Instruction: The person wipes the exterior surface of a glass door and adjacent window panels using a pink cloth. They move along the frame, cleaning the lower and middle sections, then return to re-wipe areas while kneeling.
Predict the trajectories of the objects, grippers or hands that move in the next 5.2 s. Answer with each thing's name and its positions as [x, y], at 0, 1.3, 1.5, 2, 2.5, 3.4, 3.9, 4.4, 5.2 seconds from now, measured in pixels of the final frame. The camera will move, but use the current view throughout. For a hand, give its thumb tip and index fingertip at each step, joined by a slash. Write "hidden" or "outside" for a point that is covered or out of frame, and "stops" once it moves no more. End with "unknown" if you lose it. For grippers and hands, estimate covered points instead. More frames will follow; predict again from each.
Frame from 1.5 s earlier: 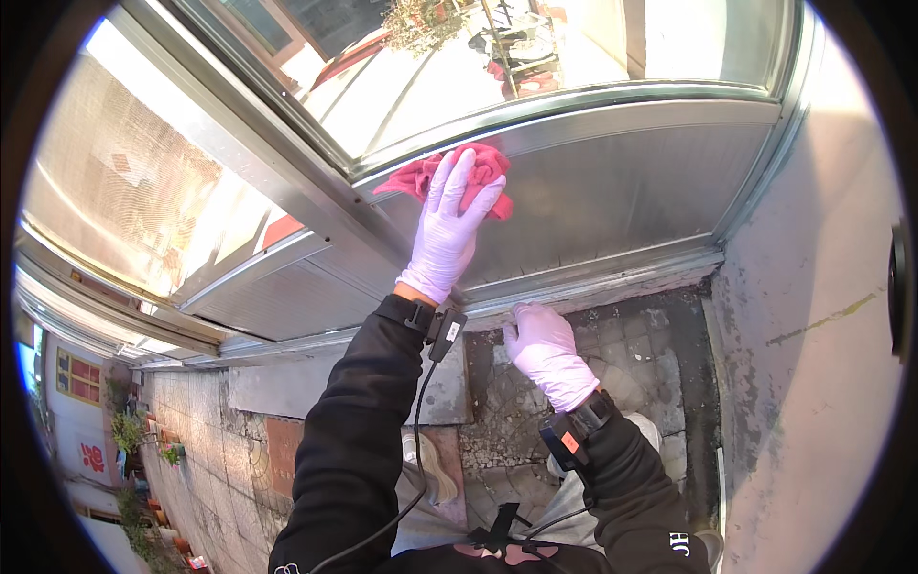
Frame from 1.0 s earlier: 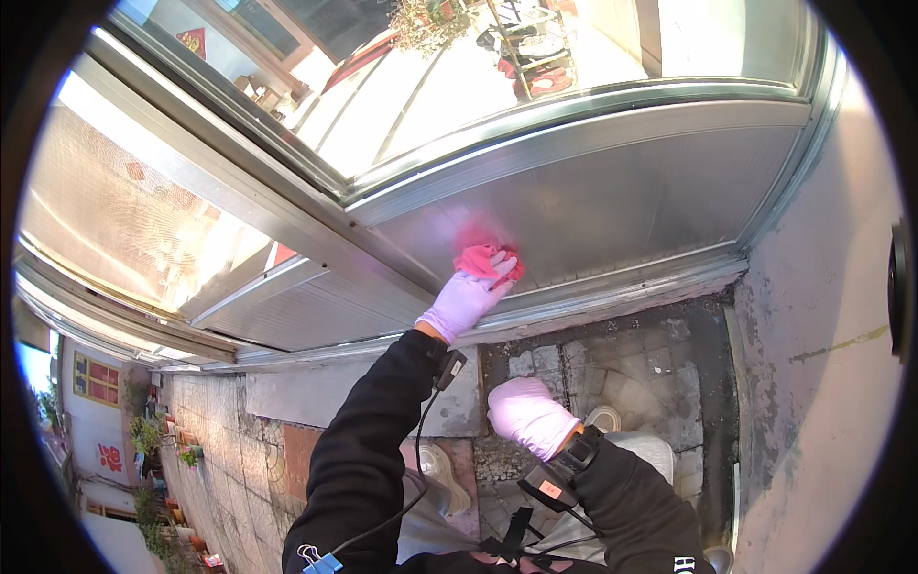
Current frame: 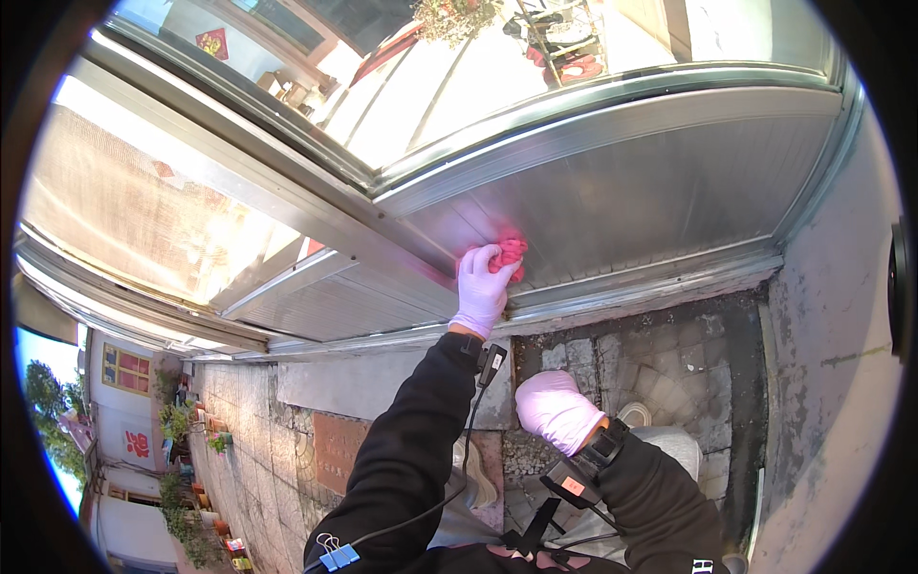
pink cloth: [505, 258] [568, 267] [572, 289] [601, 190] [424, 208] [488, 348] [400, 210] [521, 150] [791, 98]
left hand: [510, 267]/[520, 258] [584, 290]/[597, 280] [575, 304]/[588, 296] [596, 213]/[627, 196] [425, 200]/[402, 170] [490, 376]/[493, 343] [388, 442]/[401, 427] [401, 433]/[417, 424] [414, 421]/[431, 413]
right hand: [525, 407]/[530, 404] [520, 432]/[525, 431] [524, 438]/[527, 438] [534, 407]/[537, 403] [532, 399]/[548, 400] [491, 351]/[494, 318] [409, 226]/[393, 187] [514, 150]/[501, 114] [794, 65]/[814, 50]

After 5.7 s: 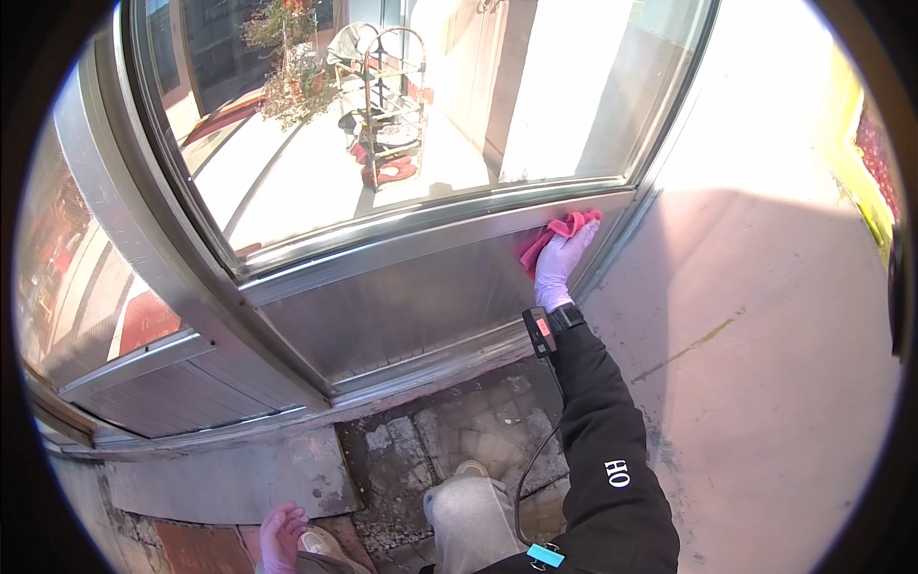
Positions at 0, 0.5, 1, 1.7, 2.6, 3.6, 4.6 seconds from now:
pink cloth: [556, 235] [553, 278] [564, 263] [495, 249] [380, 271] [252, 502] [256, 503]
metal-framed sliding screen door: [108, 301] [108, 301] [108, 301] [108, 301] [108, 301] [108, 309] [198, 244]
left hand: [277, 511]/[289, 504] [278, 513]/[290, 507] [286, 512]/[299, 507] [293, 520]/[307, 515] [294, 526]/[306, 518] [225, 494]/[235, 485] [226, 492]/[235, 492]
right hand: [570, 216]/[600, 215] [566, 267]/[577, 265] [571, 262]/[591, 248] [491, 263]/[529, 242] [368, 285]/[374, 252] [232, 393]/[212, 371] [385, 329]/[388, 315]

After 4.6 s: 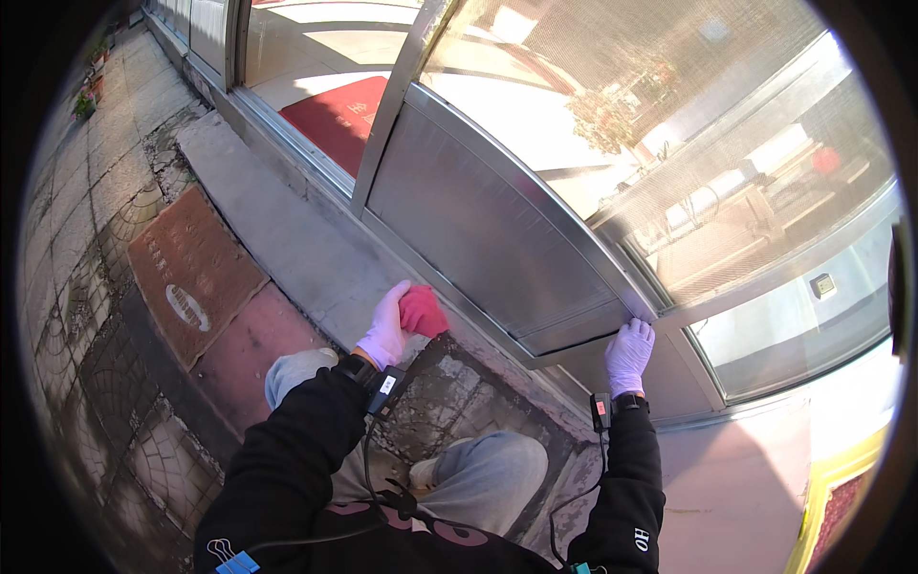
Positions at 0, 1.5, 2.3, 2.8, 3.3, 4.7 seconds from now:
pink cloth: [422, 311] [422, 317] [422, 303] [418, 299] [378, 283] [313, 350]
metal-framed sliding screen door: [602, 187] [683, 261] [694, 272] [627, 302] stops
left hand: [408, 279]/[418, 288] [411, 282]/[415, 298] [404, 270]/[424, 276] [400, 265]/[412, 271] [356, 253]/[375, 255] [292, 336]/[296, 337]
right hand: [617, 336]/[624, 332] [657, 415]/[664, 413] [535, 247]/[541, 214] [456, 345]/[462, 329] [398, 463]/[404, 459] [380, 524]/[369, 512]

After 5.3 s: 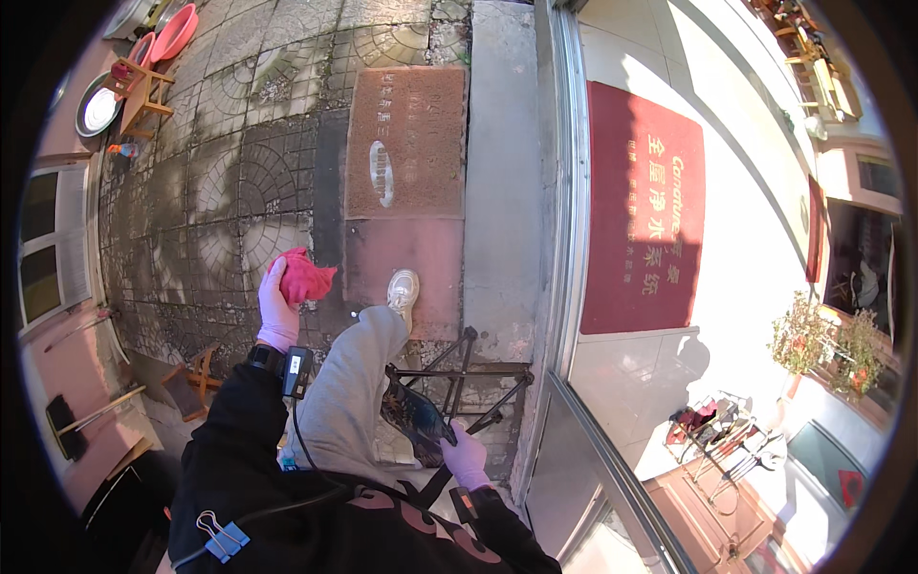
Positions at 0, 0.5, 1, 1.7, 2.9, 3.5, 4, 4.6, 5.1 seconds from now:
pink cloth: [304, 278] [166, 294] [136, 130] outside outside outside outside outside outside
folding stool with blue patterned seat: [438, 402] [438, 116] [584, 13] outside outside outside outside outside outside
left hand: [277, 259]/[289, 253] [136, 280]/[150, 269] [108, 127]/[125, 109] outside outside outside outside outside outside
right hand: [439, 437]/[453, 417] [557, 243]/[582, 227] [612, 156]/[620, 167] [583, 65]/[581, 70] outside outside outside outside outside

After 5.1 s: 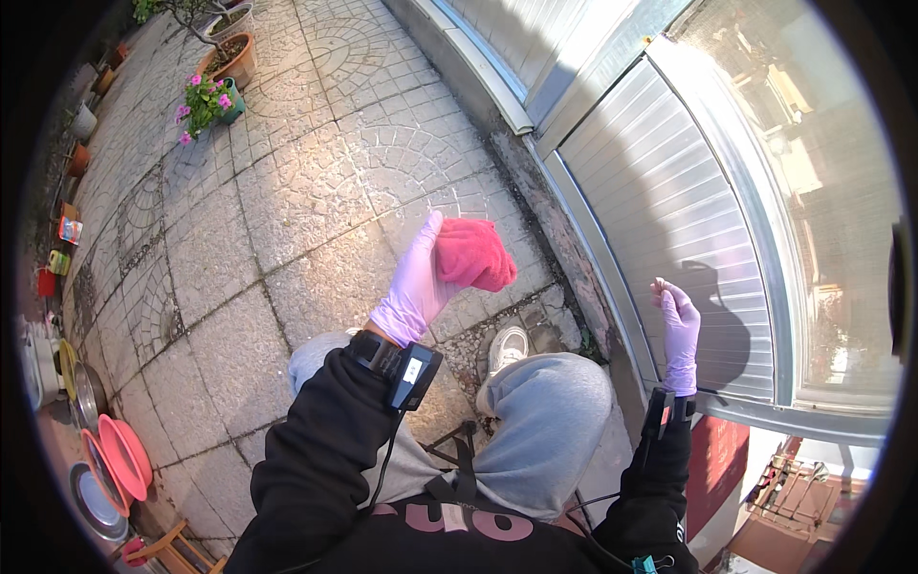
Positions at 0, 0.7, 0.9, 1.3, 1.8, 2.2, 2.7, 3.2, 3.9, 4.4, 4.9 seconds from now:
pink cloth: [473, 254] [789, 399] [822, 447] [727, 403] hidden [858, 412] hidden [760, 404] [761, 407] [730, 213] [621, 90]
left hand: [430, 205]/[478, 214] [399, 208]/[440, 217] [424, 223]/[457, 236] [537, 268]/[561, 288] [632, 263]/[636, 288] [634, 247]/[648, 267] [608, 224]/[629, 241] [587, 215]/[611, 231] [591, 215]/[616, 232] [604, 234]/[629, 251] [584, 226]/[610, 243]
right hand: [659, 293]/[654, 284] [789, 398]/[808, 393] [811, 435]/[830, 445] [721, 400]/[733, 387] unknown

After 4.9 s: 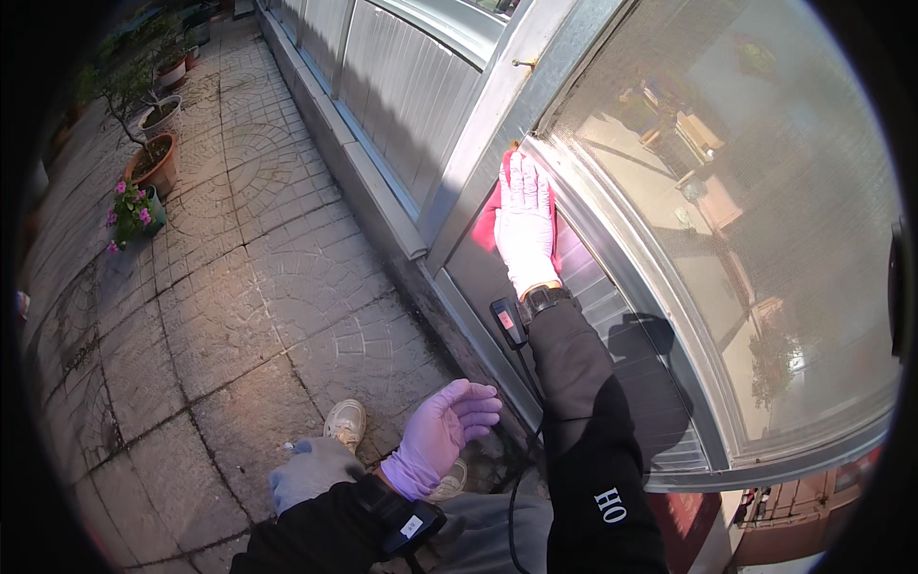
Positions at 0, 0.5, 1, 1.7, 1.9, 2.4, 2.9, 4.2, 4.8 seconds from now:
pink cloth: [499, 210] [530, 277] [541, 375] [637, 421] [641, 433] [682, 467] [604, 464] [541, 424] [549, 379]
left hand: [455, 380]/[487, 390] [458, 378]/[487, 385] [470, 370]/[496, 378] [462, 374]/[487, 380] [455, 371]/[480, 375] [447, 368]/[474, 372] [441, 367]/[470, 372] [466, 360]/[493, 372] [465, 369]/[493, 383]
right hand: [505, 209]/[508, 165] [521, 287]/[520, 254] [539, 373]/[536, 343] [625, 433]/[624, 410] [637, 437]/[645, 420] [690, 461]/[693, 455] [607, 470]/[609, 458] [549, 426]/[544, 413] [556, 393]/[551, 371]

